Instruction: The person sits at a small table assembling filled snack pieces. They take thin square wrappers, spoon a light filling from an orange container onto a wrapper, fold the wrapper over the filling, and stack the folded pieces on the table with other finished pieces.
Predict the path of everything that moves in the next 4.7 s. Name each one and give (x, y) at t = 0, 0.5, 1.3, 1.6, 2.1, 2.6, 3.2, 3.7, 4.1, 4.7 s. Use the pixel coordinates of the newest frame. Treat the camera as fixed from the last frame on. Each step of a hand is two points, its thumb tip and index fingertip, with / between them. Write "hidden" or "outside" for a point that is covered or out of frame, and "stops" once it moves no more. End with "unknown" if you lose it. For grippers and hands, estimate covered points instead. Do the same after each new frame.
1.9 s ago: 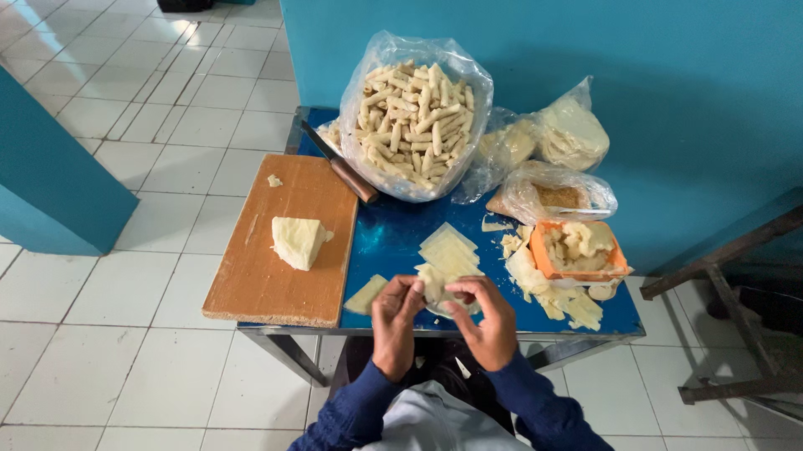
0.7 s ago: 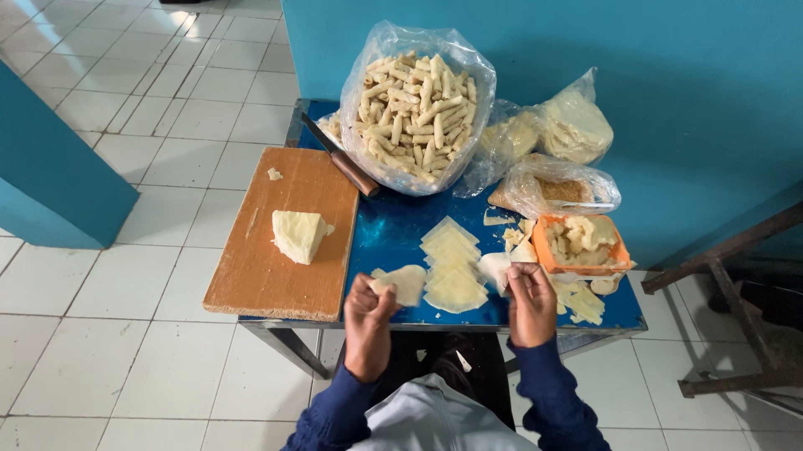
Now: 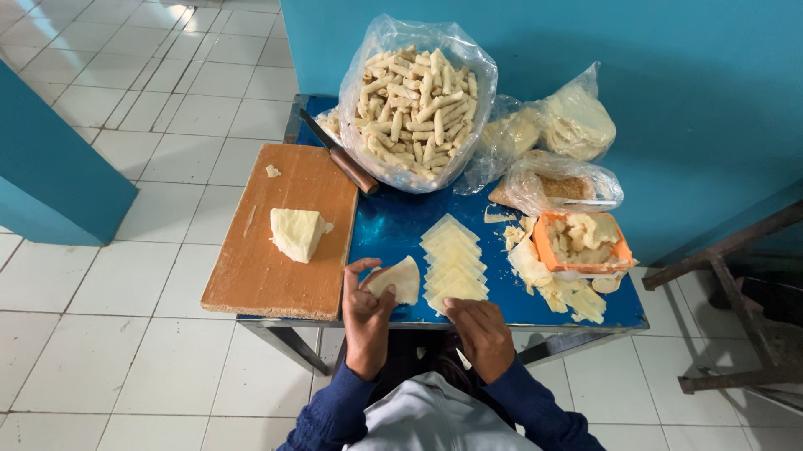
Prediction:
thin pale pastry wrapper: (397, 282) (451, 298) (461, 302) stops
left hand: (396, 288)/(388, 275) (445, 292)/(434, 267) (439, 306)/(430, 268) (441, 309)/(426, 274) (440, 309)/(429, 274) (446, 325)/(445, 300) (447, 327)/(445, 306) (464, 338)/(444, 313) (455, 309)/(441, 270) (455, 299)/(442, 278)
right hand: (454, 315)/(448, 305) (469, 290)/(474, 293) (512, 283)/(510, 270) (567, 284)/(570, 255) (554, 273)/(564, 258) (493, 313)/(458, 290) (499, 307)/(452, 289) (503, 279)/(473, 253) (497, 273)/(454, 250) (496, 258)/(452, 244)

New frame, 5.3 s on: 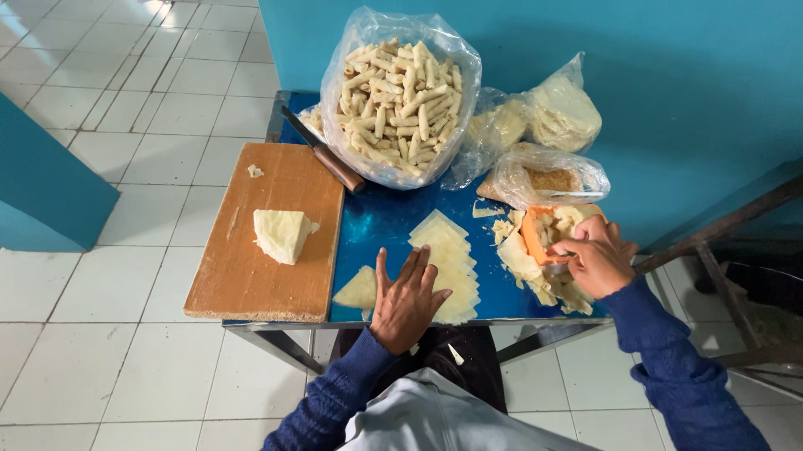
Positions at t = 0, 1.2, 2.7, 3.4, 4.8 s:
left hand: (449, 291)/(430, 274) (442, 279)/(427, 249) (439, 272)/(426, 251) (438, 269)/(429, 246) (423, 314)/(409, 301)
right hand: (574, 261)/(553, 254) (492, 241)/(439, 227) (533, 269)/(493, 232) (576, 214)/(558, 202) (569, 185)/(564, 189)

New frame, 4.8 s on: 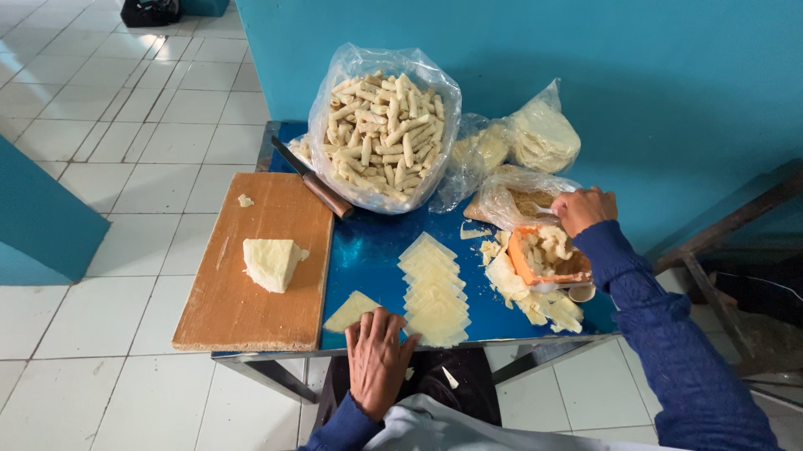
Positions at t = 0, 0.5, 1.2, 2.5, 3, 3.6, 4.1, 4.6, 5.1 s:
white plastic spoon: hidden (558, 207) (563, 211) (461, 337) (548, 198) (541, 215) stops
left hand: (417, 337)/(402, 324) (411, 333)/(403, 325) (406, 329)/(403, 325) (425, 331)/(422, 312) (429, 349)/(429, 321) (425, 335)/(428, 321) (427, 341)/(429, 325) (428, 339)/(430, 329) (422, 323)/(433, 319)
right hand: (555, 203)/(550, 207) (562, 202)/(567, 200) (582, 215)/(578, 211) (495, 352)/(483, 338) (567, 200)/(573, 211) (469, 355)/(471, 344) (451, 349)/(455, 329) (445, 347)/(452, 331) (452, 326)/(448, 321)

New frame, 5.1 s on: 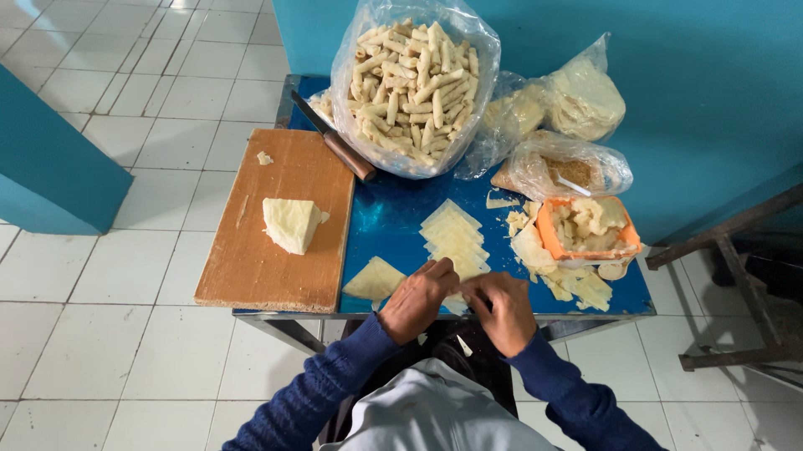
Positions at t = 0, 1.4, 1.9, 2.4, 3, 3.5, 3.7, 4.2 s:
white plastic spoon: (573, 187) (573, 187) (573, 187) (572, 186) (571, 186) (582, 185) (580, 184) (600, 178)
thin pale pastry wrapper: (458, 291) (461, 291) (462, 269) (470, 145) hidden hidden hidden hidden
left hand: (439, 291)/(451, 288) (454, 323)/(454, 296) (467, 334)/(461, 295) (475, 338)/(478, 296) (443, 304)/(441, 281) (437, 295)/(429, 282) (435, 294)/(428, 284) (434, 290)/(436, 288)
right hand: (469, 295)/(465, 291) (482, 301)/(466, 276) (465, 278)/(457, 241) (484, 158)/(487, 112) (575, 174)/(575, 175) (596, 177)/(588, 177) (594, 176)/(588, 175) (621, 177)/(622, 176)

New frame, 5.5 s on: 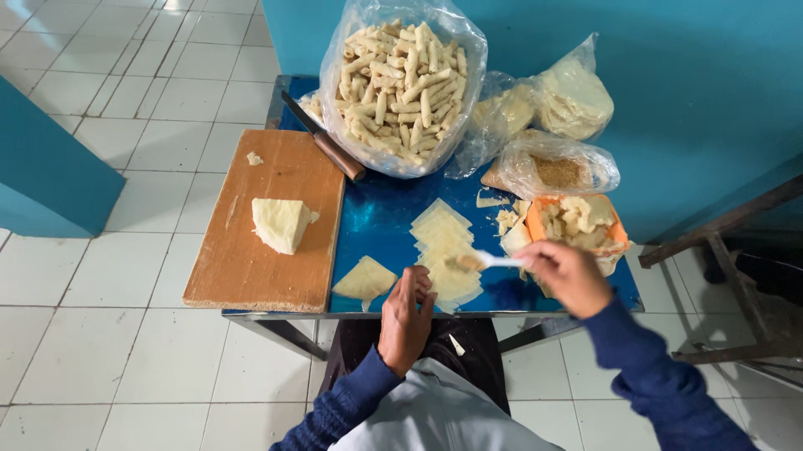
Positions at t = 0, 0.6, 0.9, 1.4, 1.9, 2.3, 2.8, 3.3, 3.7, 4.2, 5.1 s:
white plastic spoon: (492, 261) (472, 290) (486, 279) (530, 233) (575, 186) stops
left hand: (433, 295)/(427, 275) (441, 294)/(433, 272) (440, 310)/(435, 279) (441, 310)/(443, 282) (444, 314)/(445, 284) (448, 317)/(447, 282) (449, 320)/(447, 284) (447, 321)/(447, 284) (445, 320)/(447, 284) (446, 317)/(447, 285) (444, 279)/(443, 274)
right hand: (528, 261)/(521, 255) (516, 292)/(497, 288) (525, 284)/(517, 280) (563, 176)/(559, 173) (483, 294)/(486, 289) (482, 299)/(476, 286) (476, 302)/(473, 284) (482, 296)/(477, 288) (488, 296)/(480, 282) (475, 299)/(471, 281) (462, 280)/(457, 271)

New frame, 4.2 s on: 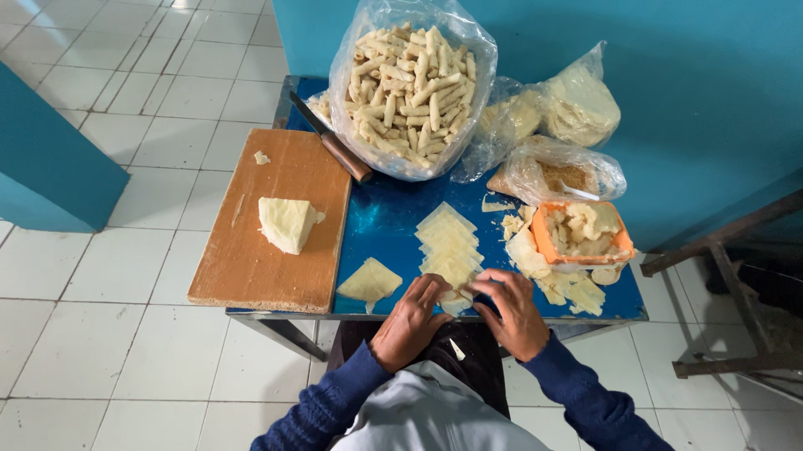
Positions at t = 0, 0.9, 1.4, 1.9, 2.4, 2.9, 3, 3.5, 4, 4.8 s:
thin pale pastry wrapper: (455, 291) (454, 282) (454, 288) (454, 285) (455, 285) (455, 282) (455, 282) (456, 269) (467, 262) hidden
thin pale wrapper with a torn tail: (370, 282) (370, 282) (370, 282) (370, 282) (370, 282) (370, 282) (370, 282) (370, 282) (370, 282) (395, 266)
left hand: (448, 321)/(450, 289) (447, 283)/(446, 277) (447, 297)/(450, 286) (450, 290)/(445, 287) (450, 296)/(451, 282) (450, 286)/(449, 268) (449, 289)/(449, 274) (449, 308)/(449, 283) (457, 324)/(457, 289) (388, 268)/(382, 261)
right hand: (477, 303)/(473, 285) (464, 284)/(460, 275) (460, 298)/(463, 287) (462, 292)/(459, 279) (461, 288)/(463, 280) (462, 286)/(464, 276) (464, 286)/(462, 273) (481, 276)/(456, 257) (465, 264)/(461, 242) (454, 248)/(445, 238)

